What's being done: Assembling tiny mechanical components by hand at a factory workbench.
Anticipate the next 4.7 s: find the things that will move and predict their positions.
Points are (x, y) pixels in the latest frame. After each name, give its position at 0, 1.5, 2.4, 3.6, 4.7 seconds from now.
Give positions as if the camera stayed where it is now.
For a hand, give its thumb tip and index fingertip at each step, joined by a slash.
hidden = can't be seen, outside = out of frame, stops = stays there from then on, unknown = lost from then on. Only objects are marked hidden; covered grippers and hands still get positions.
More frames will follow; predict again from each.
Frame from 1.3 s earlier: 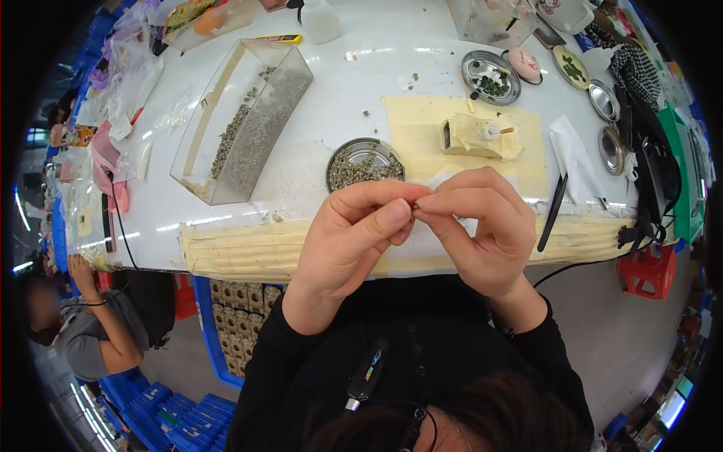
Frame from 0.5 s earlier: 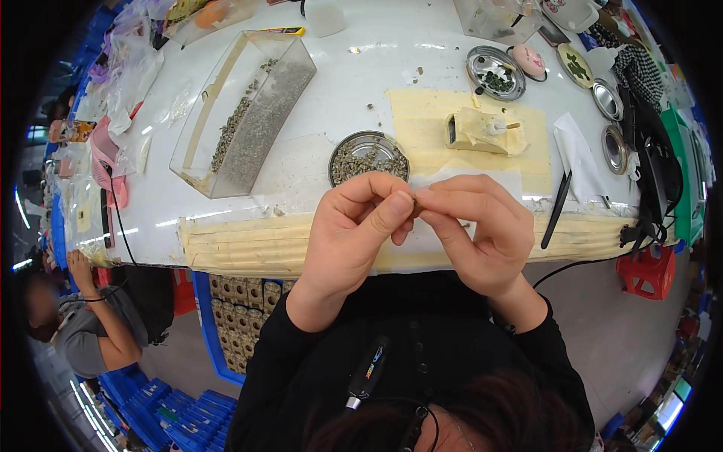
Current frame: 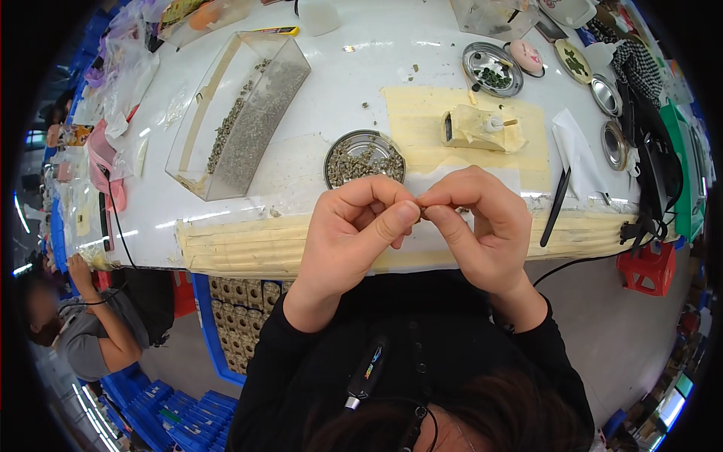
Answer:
right hand: (426, 210)/(427, 197) (432, 206)/(421, 197) (433, 208)/(422, 209) (434, 218)/(434, 213) (436, 211)/(424, 212)

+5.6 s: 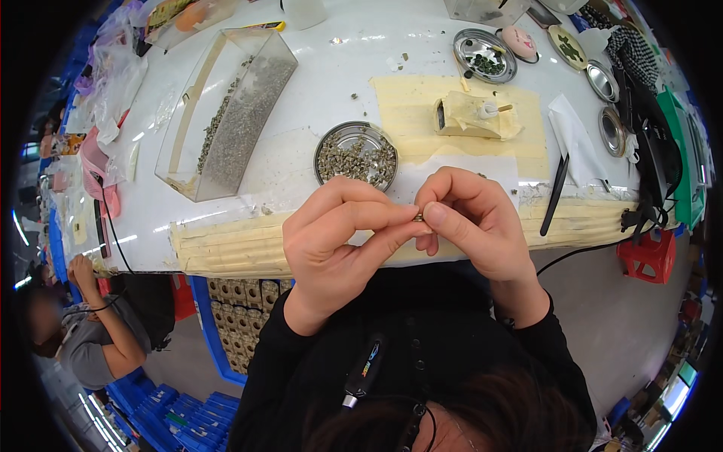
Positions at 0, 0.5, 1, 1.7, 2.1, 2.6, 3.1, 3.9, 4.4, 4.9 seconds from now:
tiny metal component: (419, 216) (420, 209) (422, 209) (423, 208) (423, 208) (425, 210) (422, 205) (419, 202) (426, 203) (428, 201)
left hand: (414, 225)/(407, 202) (405, 213)/(407, 199) (405, 213)/(408, 201) (406, 212)/(411, 200) (409, 214)/(412, 200) (410, 214)/(411, 202) (407, 210)/(408, 197) (411, 210)/(407, 193) (415, 209)/(412, 196) (417, 207)/(415, 190)
right hand: (430, 207)/(418, 213) (431, 202)/(421, 205) (430, 204)/(421, 202) (434, 204)/(426, 204) (434, 204)/(425, 206) (433, 203)/(426, 206) (438, 196)/(427, 197) (442, 193)/(421, 192) (438, 204)/(429, 201) (439, 201)/(439, 199)

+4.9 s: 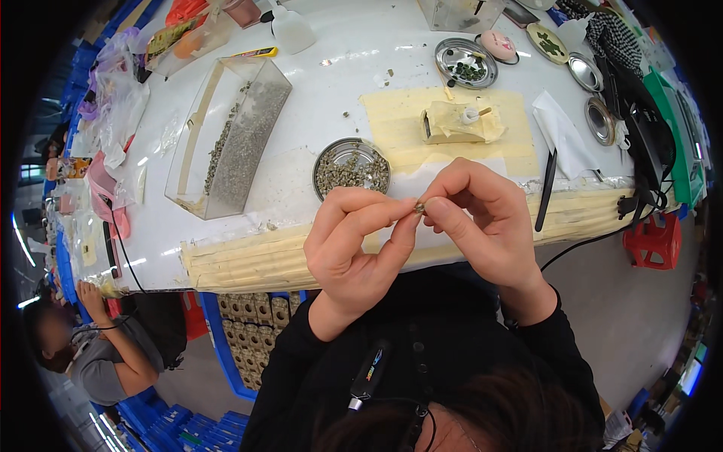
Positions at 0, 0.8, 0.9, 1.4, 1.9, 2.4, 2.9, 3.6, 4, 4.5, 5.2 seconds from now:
right hand: (429, 205)/(429, 203) (432, 204)/(423, 209) (432, 205)/(423, 210) (437, 199)/(429, 197) (429, 211)/(423, 196) (433, 208)/(421, 198) (433, 207)/(419, 195) (432, 207)/(417, 193) (426, 213)/(418, 201) (427, 210)/(421, 196) (430, 207)/(423, 210)

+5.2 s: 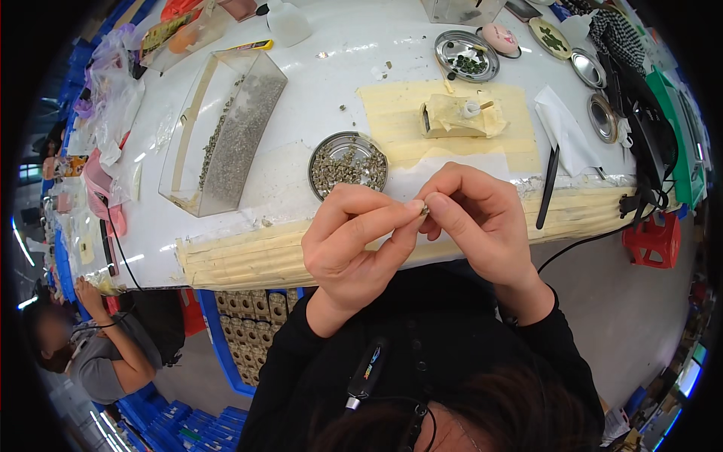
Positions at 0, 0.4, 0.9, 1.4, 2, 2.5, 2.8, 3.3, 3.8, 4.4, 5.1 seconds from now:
tiny metal component: (425, 209) (423, 208) (424, 202) (423, 207) (421, 209) (419, 204) (425, 206) (425, 212) (424, 216) (449, 191) hidden
left hand: (413, 216)/(412, 202) (412, 215)/(409, 203) (415, 213)/(410, 194) (417, 214)/(414, 195) (419, 217)/(408, 200) (417, 213)/(406, 198) (419, 216)/(411, 199) (419, 220)/(411, 202) (419, 223)/(416, 205) (410, 214)/(396, 181) (357, 192)/(355, 183)
right hand: (430, 204)/(422, 206) (430, 205)/(423, 207) (433, 199)/(430, 202) (432, 201)/(428, 207) (434, 203)/(429, 201) (441, 203)/(434, 199) (435, 205)/(432, 204) (435, 207)/(431, 209) (434, 209)/(426, 211) (454, 192)/(456, 192) (472, 186)/(476, 181)

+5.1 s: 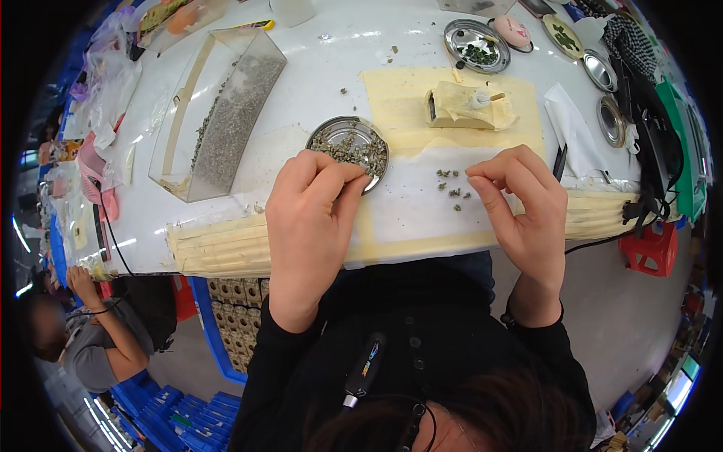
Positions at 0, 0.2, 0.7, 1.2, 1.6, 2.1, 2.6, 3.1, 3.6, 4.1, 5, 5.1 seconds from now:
tiny metal component: hidden hidden (362, 167) (406, 187) (416, 191) (419, 198) (420, 191) (425, 195) (417, 193) (411, 184) (413, 192) (411, 193)
left hand: (355, 180)/(353, 170) (352, 178)/(351, 169) (349, 177)/(347, 166) (390, 190)/(388, 169) (404, 204)/(407, 183) (408, 204)/(408, 187) (410, 197)/(407, 181) (406, 201)/(408, 189) (409, 201)/(404, 188) (407, 197)/(397, 180) (404, 207)/(402, 187) (402, 206)/(400, 187)
right hand: (476, 181)/(481, 175) (478, 183)/(482, 178) (464, 189)/(467, 181) (421, 193)/(419, 179) (429, 193)/(429, 182) (429, 200)/(425, 194) (435, 197)/(434, 189) (433, 195)/(434, 193) (438, 190)/(433, 186) (429, 194)/(416, 171) (420, 197)/(410, 166) (419, 198)/(408, 167)

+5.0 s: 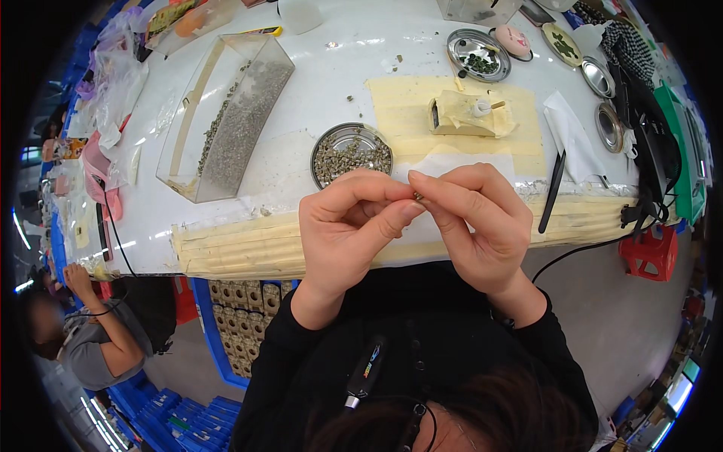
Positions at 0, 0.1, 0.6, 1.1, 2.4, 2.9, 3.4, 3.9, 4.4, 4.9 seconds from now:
tiny metal component: (417, 197) (415, 197) (423, 202) (425, 201) (424, 202) (429, 218) (421, 209) (425, 211) (422, 207) (423, 191)
tiny metal component: hidden hidden hidden hidden (457, 214) (460, 209) (443, 204) (447, 196) (443, 193) (431, 205)
left hand: (409, 211)/(406, 191) (406, 210)/(405, 191) (412, 208)/(410, 189) (415, 208)/(412, 192) (416, 210)/(415, 197) (421, 229)/(420, 208) (414, 221)/(412, 200) (416, 223)/(415, 200) (412, 221)/(412, 198) (412, 207)/(412, 184)
right hand: (424, 201)/(415, 171) (423, 203)/(414, 172) (433, 203)/(424, 195) unknown

